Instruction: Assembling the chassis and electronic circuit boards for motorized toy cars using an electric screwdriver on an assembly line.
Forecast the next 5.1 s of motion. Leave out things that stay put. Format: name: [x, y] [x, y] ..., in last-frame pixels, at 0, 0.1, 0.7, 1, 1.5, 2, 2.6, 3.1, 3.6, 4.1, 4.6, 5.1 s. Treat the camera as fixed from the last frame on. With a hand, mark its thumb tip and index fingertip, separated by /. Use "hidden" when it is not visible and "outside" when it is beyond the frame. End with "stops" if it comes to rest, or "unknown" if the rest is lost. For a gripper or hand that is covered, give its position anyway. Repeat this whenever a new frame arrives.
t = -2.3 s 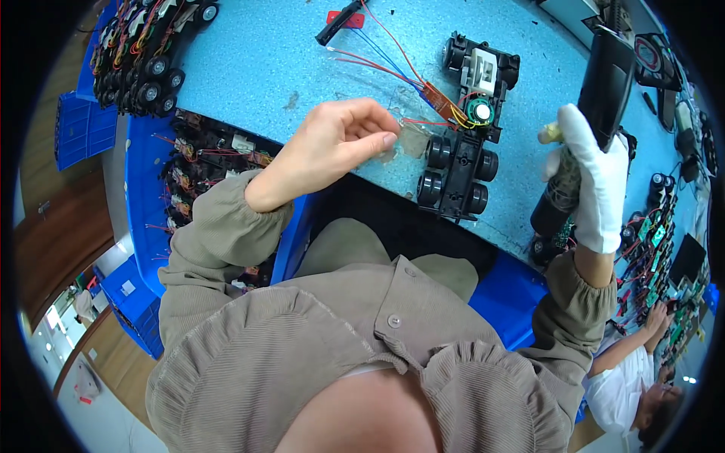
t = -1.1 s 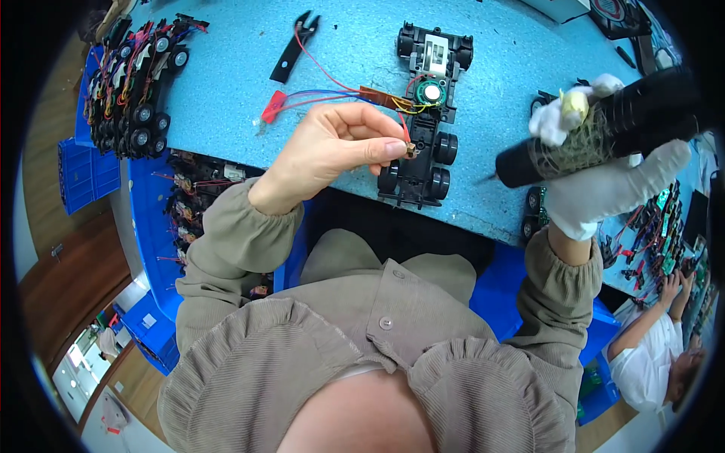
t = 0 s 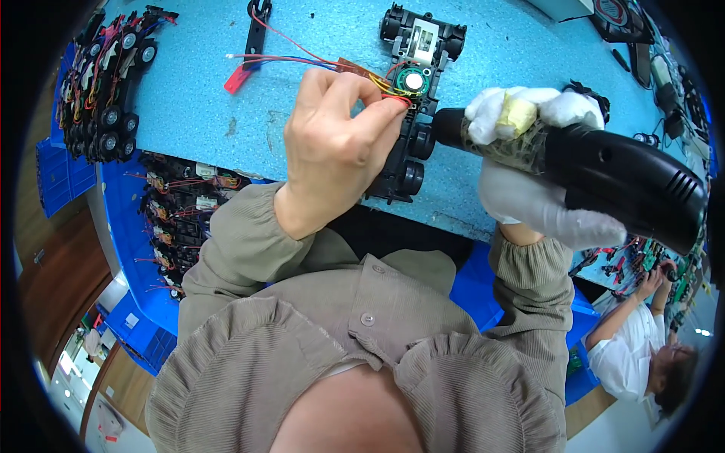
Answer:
black electric screwdriver: [566, 159] [598, 179] hidden [639, 34] [570, 40] [546, 25] [528, 20] [535, 39] hidden [657, 45] [621, 122] outside
black six-wheeled toy chassis: [409, 104] [400, 98] [412, 78] [404, 78] [408, 76] [412, 77] [404, 82] [398, 86] [407, 98] stops
brown circuit board with wires: [362, 75] [349, 69] [378, 50] [372, 52] [381, 50] [376, 50] [372, 54] [367, 54] [366, 88] [392, 75] [418, 54] [415, 42]
left hand: [392, 112]/[395, 106] [379, 105]/[365, 97] [399, 80]/[364, 26] [393, 83]/[359, 19] [401, 82]/[373, 24] [404, 89]/[361, 26] [403, 95]/[348, 27] [402, 88]/[341, 27] [367, 149]/[302, 96] [389, 50]/[378, 35] [436, 24]/[428, 10] [430, 18]/[421, 9]
right hand: [614, 274]/[561, 104] [650, 299]/[606, 116] unknown

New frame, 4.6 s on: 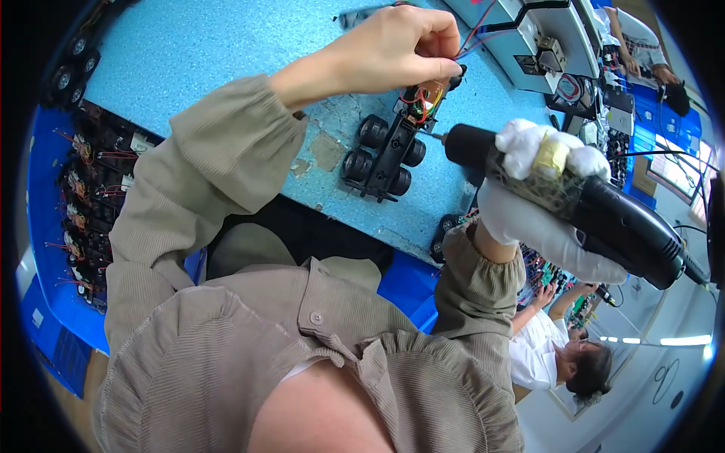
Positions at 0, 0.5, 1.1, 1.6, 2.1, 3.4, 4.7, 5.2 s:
black electric screwdriver: [572, 195] [555, 109] [577, 131] outside [625, 191] [575, 154] [581, 199] [574, 187]
black six-wheeled toy chassis: [406, 127] [406, 127] [406, 127] [406, 127] [401, 137] [397, 137] [403, 143] [397, 140]
brown circuit board with wires: [428, 96] [429, 84] [409, 96] [416, 106] [425, 135] stops
left hand: [452, 77]/[449, 62] [448, 70]/[441, 57] [414, 86]/[412, 71] [416, 104]/[413, 87] [409, 156]/[435, 108] [408, 158]/[435, 112] stops
right hand: [606, 298]/[588, 163] [608, 172]/[531, 62] [650, 201]/[592, 77] unknown

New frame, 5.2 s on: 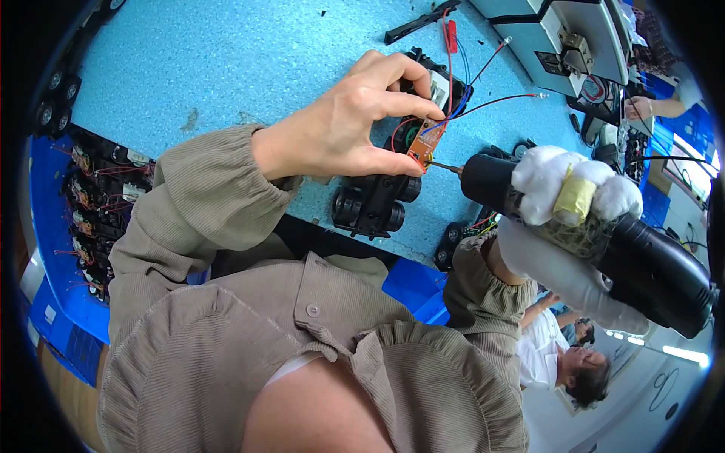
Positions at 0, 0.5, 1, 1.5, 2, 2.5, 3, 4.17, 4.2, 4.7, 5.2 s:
black electric screwdriver: [589, 232] [581, 248] [588, 236] [603, 281] [569, 194] [554, 238] [537, 217] [486, 172] [486, 174] [544, 209] [540, 230]
black six-wheeled toy chassis: [397, 149] [397, 151] [397, 152] [252, 230] [162, 312] hidden hidden hidden hidden hidden hidden
black six-wheeled toy chassis: [474, 210] [474, 210] [474, 210] [474, 210] [474, 210] [474, 210] [482, 211] [389, 169] stops
brown circuit board with wires: [426, 143] [422, 139] [426, 136] [225, 212] [147, 316] hidden hidden hidden hidden hidden hidden
brown circuit board with wires: hidden hidden hidden hidden hidden hidden hidden [362, 143] [362, 143] [363, 143] [370, 156]
left hand: [405, 172]/[438, 116] [410, 171]/[436, 121] [423, 154]/[438, 88] [253, 250]/[218, 186] [156, 304]/[149, 308] [159, 297]/[157, 291] [443, 240]/[473, 255] [320, 107]/[329, 122] [320, 107]/[329, 123] [326, 114]/[329, 117] [338, 189]/[335, 180]
right hand: [624, 361]/[609, 215] [582, 377]/[578, 217] [607, 341]/[572, 194] [661, 349]/[639, 271] [628, 182]/[602, 169] [612, 247]/[582, 219] [528, 199]/[529, 192] [440, 163]/[460, 147] [441, 164]/[460, 148] [570, 225]/[551, 164] [564, 280]/[537, 214]

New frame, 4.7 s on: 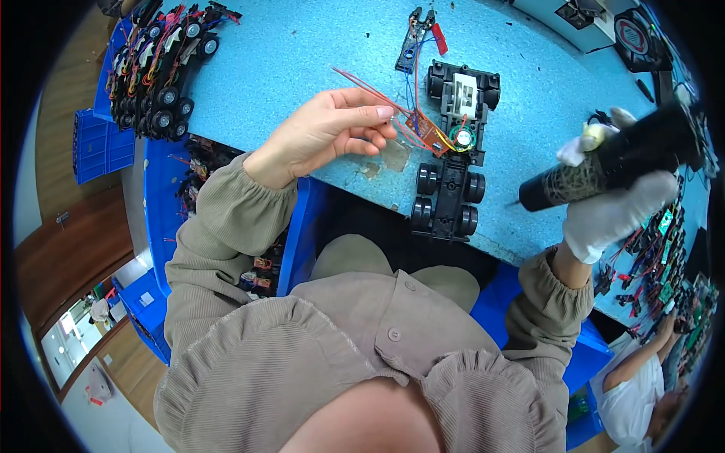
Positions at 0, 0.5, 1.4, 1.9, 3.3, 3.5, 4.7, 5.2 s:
black electric screwdriver: [612, 161] [617, 190] [597, 184] hidden hidden [641, 145] hidden [655, 87]
black six-wheeled toy chassis: [455, 153] [455, 153] [454, 137] [455, 142] [459, 133] [463, 134] [455, 133] [454, 136]
brown circuit board with wires: [427, 131] [431, 138] [427, 110] [427, 126] [439, 105] [450, 104] [439, 114] [455, 89]
left hand: [386, 108]/[395, 115] [403, 167]/[407, 167] [446, 155]/[445, 143] [448, 155]/[431, 112] [450, 139]/[432, 91] [455, 137]/[440, 89] [437, 138]/[415, 85] [454, 83]/[465, 45]
right hand: [639, 165]/[606, 112] [660, 260]/[603, 164] [633, 271]/[583, 149] unknown

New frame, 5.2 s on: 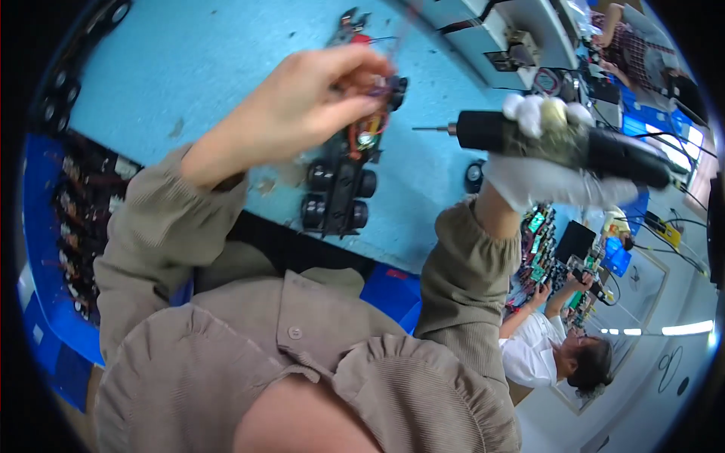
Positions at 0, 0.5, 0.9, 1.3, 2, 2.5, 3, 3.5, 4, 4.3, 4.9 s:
black electric screwdriver: [561, 145] [625, 104] [605, 71] [574, 132] [610, 97] [568, 167] [506, 193] [502, 208] [487, 210] [483, 158] [479, 157]
left hand: [372, 108]/[392, 71] [366, 101]/[378, 77] [362, 102]/[377, 76] [375, 93]/[387, 70] [366, 98]/[377, 75] [373, 95]/[385, 70] [378, 97]/[388, 74] [380, 96]/[390, 75] [382, 99]/[387, 77] [378, 96]/[388, 75] [359, 115]/[362, 86]
right hand: [619, 210]/[571, 104] [650, 145]/[623, 68] [631, 84]/[593, 33] [625, 185]/[574, 92] [631, 125]/[595, 56] [625, 240]/[593, 139] [560, 298]/[506, 155] [553, 323]/[501, 166] [532, 325]/[472, 157] [549, 266]/[443, 112] [555, 269]/[429, 127]

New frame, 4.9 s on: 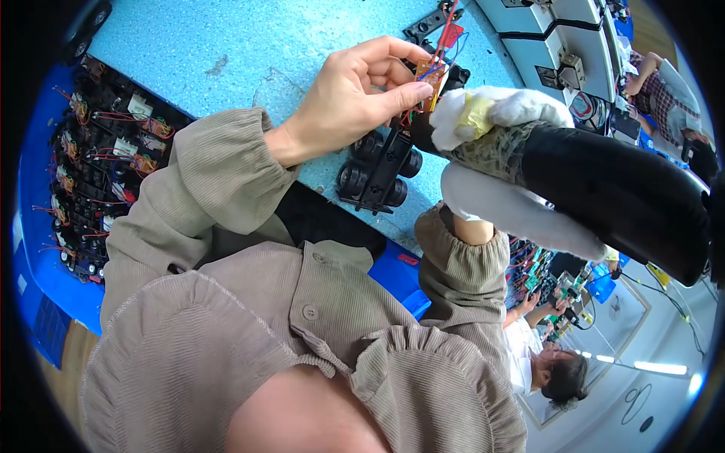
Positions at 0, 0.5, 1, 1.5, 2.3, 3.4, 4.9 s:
black electric screwdriver: [549, 168] [645, 142] [632, 52] [596, 180] [590, 167] [621, 180] [562, 274]
brown circuit board with wires: [428, 86] [418, 98] [420, 117] [426, 126] [426, 127] [424, 123] [418, 113]
left hand: [426, 94]/[432, 67] [411, 93]/[410, 69] [416, 119]/[413, 88] [414, 151]/[433, 101] [415, 151]/[434, 103] [406, 149]/[433, 101] [415, 139]/[389, 63]
right hand: [584, 281]/[518, 129] [653, 219]/[643, 107] [671, 102]/[634, 25] [652, 260]/[651, 175] [638, 302]/[611, 137] [670, 278]/[672, 189] [568, 363]/[610, 228]

